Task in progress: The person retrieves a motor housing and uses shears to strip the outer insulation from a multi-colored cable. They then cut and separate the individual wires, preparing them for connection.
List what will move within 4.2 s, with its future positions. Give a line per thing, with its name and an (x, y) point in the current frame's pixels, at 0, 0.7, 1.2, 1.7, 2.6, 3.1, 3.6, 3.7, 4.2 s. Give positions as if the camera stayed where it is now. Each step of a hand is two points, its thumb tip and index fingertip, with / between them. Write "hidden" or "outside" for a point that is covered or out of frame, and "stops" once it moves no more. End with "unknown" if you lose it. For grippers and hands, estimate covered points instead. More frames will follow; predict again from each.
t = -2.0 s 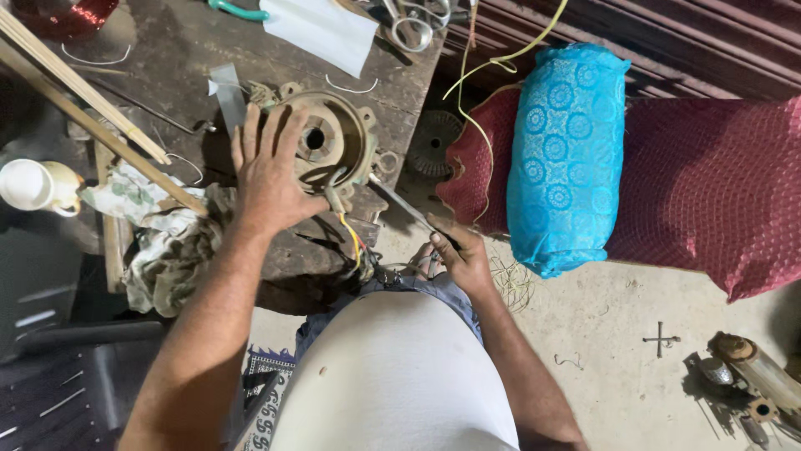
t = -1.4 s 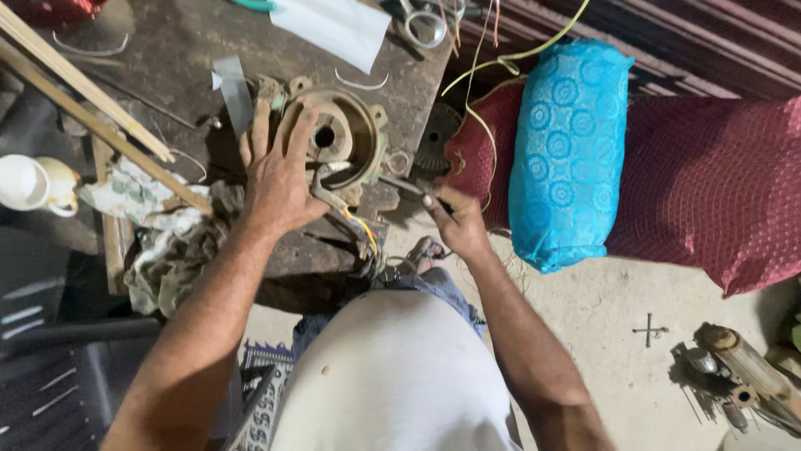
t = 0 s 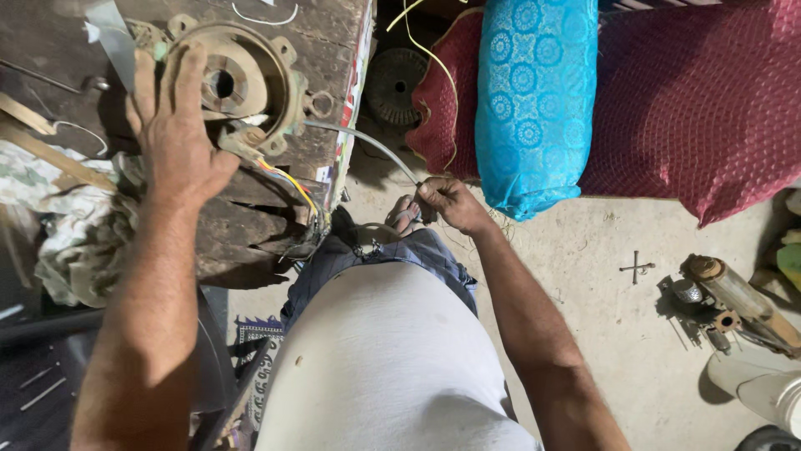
gray cable with multi-colored wire ends: (376, 143) (375, 131) (368, 104) (344, 113) (334, 145) (334, 135) (225, 122) (249, 119) (248, 128)
left hand: (235, 145)/(194, 51) (240, 127)/(183, 47) (245, 123)/(175, 49) (268, 160)/(185, 55) (243, 165)/(207, 46) (243, 152)/(202, 53) (219, 121)/(203, 111) (239, 128)/(226, 121) (250, 156)/(170, 72)
right hand: (409, 181)/(409, 201) (438, 171)/(434, 162) (420, 143)/(413, 117) (391, 136)/(375, 119) (365, 158)/(352, 148) (363, 152)/(355, 136) (385, 173)/(384, 149) (388, 174)/(386, 152) (396, 168)/(388, 156)

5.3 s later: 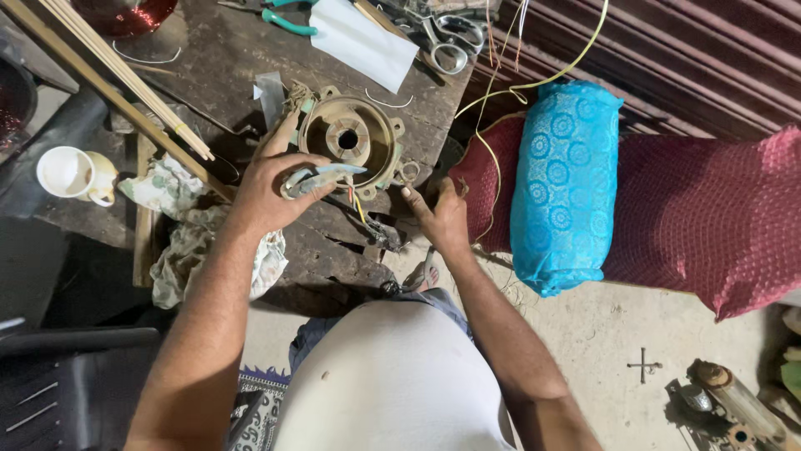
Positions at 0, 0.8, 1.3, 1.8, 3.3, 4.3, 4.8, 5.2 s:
gray cable with multi-colored wire ends: (307, 178) (298, 177) (282, 174) (259, 161) (277, 194) (290, 286) (317, 284) (326, 296)
left hand: (331, 190)/(325, 164) (308, 193)/(306, 164) (293, 180)/(294, 167) (262, 148)/(281, 142) (317, 151)/(298, 119) (295, 308)/(298, 268) (319, 277)/(319, 254) (322, 306)/(299, 264)
right hand: (401, 186)/(436, 176) (434, 217)/(438, 225) (418, 194)/(425, 204) (418, 216)/(430, 214) (406, 222)/(408, 213) (382, 305)/(388, 295) (353, 420)/(353, 421) (386, 395)/(378, 379)

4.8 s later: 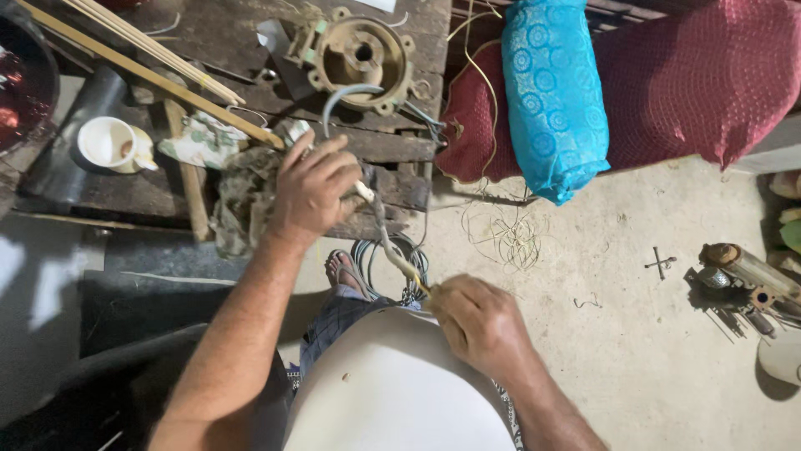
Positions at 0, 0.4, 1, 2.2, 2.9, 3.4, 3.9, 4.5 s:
gray cable with multi-colored wire ends: (368, 194) (377, 211) (350, 210) (355, 221) (331, 215) (323, 216) (318, 217) (325, 219)
left hand: (363, 199)/(359, 173) (374, 222)/(344, 184) (374, 216)/(352, 185) (345, 244)/(356, 242) (329, 218)/(338, 232) (324, 219)/(334, 230) (328, 211)/(333, 224) (336, 202)/(345, 221)
right hand: (438, 302)/(438, 302) (453, 292)/(443, 279) (404, 319)/(394, 301) (364, 329)/(368, 320) (399, 357)/(408, 331) (490, 362)/(490, 352) (482, 426)/(489, 421) (517, 426)/(519, 420)

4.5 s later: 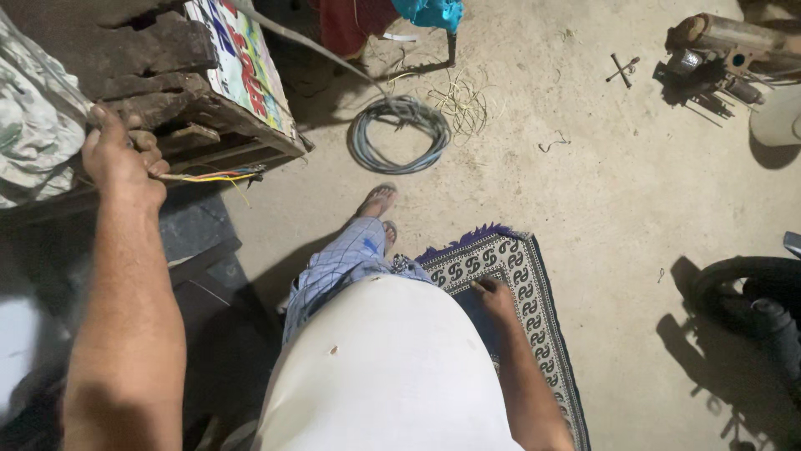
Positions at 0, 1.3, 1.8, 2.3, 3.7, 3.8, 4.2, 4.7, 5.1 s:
gray cable with multi-colored wire ends: (93, 115) (29, 126) outside (48, 123) (23, 57) (63, 74) (99, 83) (120, 87) (127, 70)
left hand: (88, 88)/(131, 113) (18, 147)/(49, 139) outside (49, 144)/(67, 143) (114, 72)/(99, 59) (41, 76)/(30, 69) (117, 107)/(123, 86) (131, 116)/(118, 92) (159, 68)/(165, 64)
right hand: (466, 274)/(472, 270) (264, 119)/(273, 110) (234, 103)/(236, 94) (171, 112)/(169, 111) (228, 64)/(207, 47) (238, 67)/(221, 51) (253, 60)/(251, 50) (265, 58)/(269, 49) (267, 106)/(288, 117)

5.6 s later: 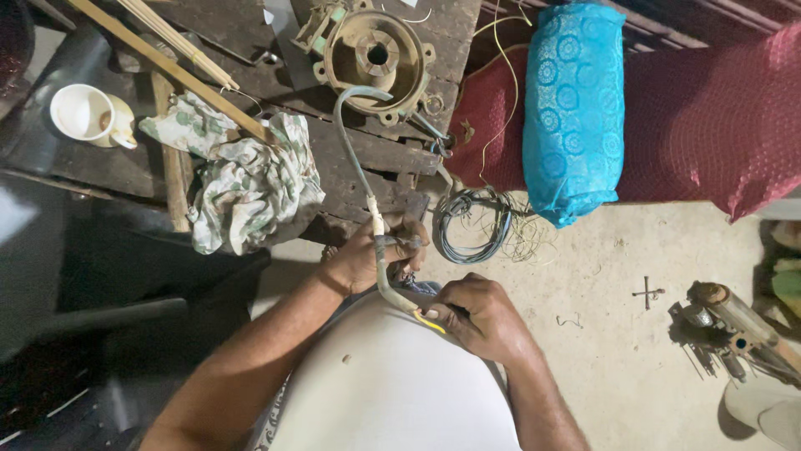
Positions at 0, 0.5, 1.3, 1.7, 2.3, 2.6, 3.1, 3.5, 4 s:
gray cable with multi-colored wire ends: (377, 219) (350, 229) (335, 238) (356, 243) (362, 239) (370, 298) (362, 240) (357, 248) (359, 247)
left hand: (416, 245)/(418, 241) (343, 231)/(337, 199) (305, 231)/(297, 206) (398, 239)/(405, 232) (314, 225)/(312, 214) (400, 264)/(413, 219) (340, 252)/(336, 207) (384, 263)/(397, 240) (391, 260)/(394, 235)
right hand: (431, 311)/(438, 307) (439, 307)/(445, 303) (440, 300)/(453, 293) (442, 361)/(450, 340) (436, 353)/(450, 334) (424, 355)/(447, 335) (454, 327)/(468, 319) (437, 358)/(447, 343) (431, 368)/(444, 345)

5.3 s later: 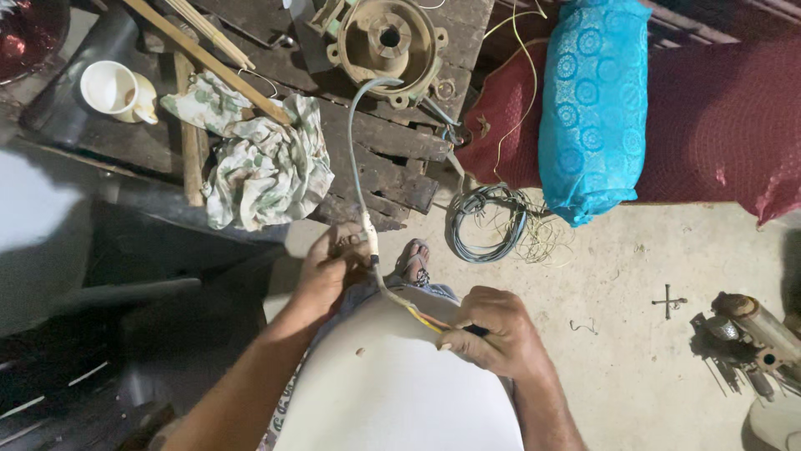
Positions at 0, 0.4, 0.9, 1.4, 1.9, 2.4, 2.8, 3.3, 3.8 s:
gray cable with multi-colored wire ends: (370, 234) (361, 232) (378, 223) (384, 222) (358, 221) (346, 226) (356, 222) (373, 214) (373, 214)
left hand: (365, 251)/(365, 224) (446, 267)/(448, 258) (331, 284)/(329, 282) (395, 281)/(388, 265) (443, 319)/(456, 271) (372, 308)/(420, 250) (396, 285)/(428, 250) (426, 271)/(448, 245) (426, 268)/(448, 241)
right hand: (440, 346)/(452, 332) (427, 343)/(442, 325) (488, 289)/(488, 277) (491, 291)/(489, 277) (468, 312)/(471, 295) (439, 334)/(437, 332) (454, 325)/(452, 326) (459, 302)/(463, 312) (480, 263)/(480, 259)

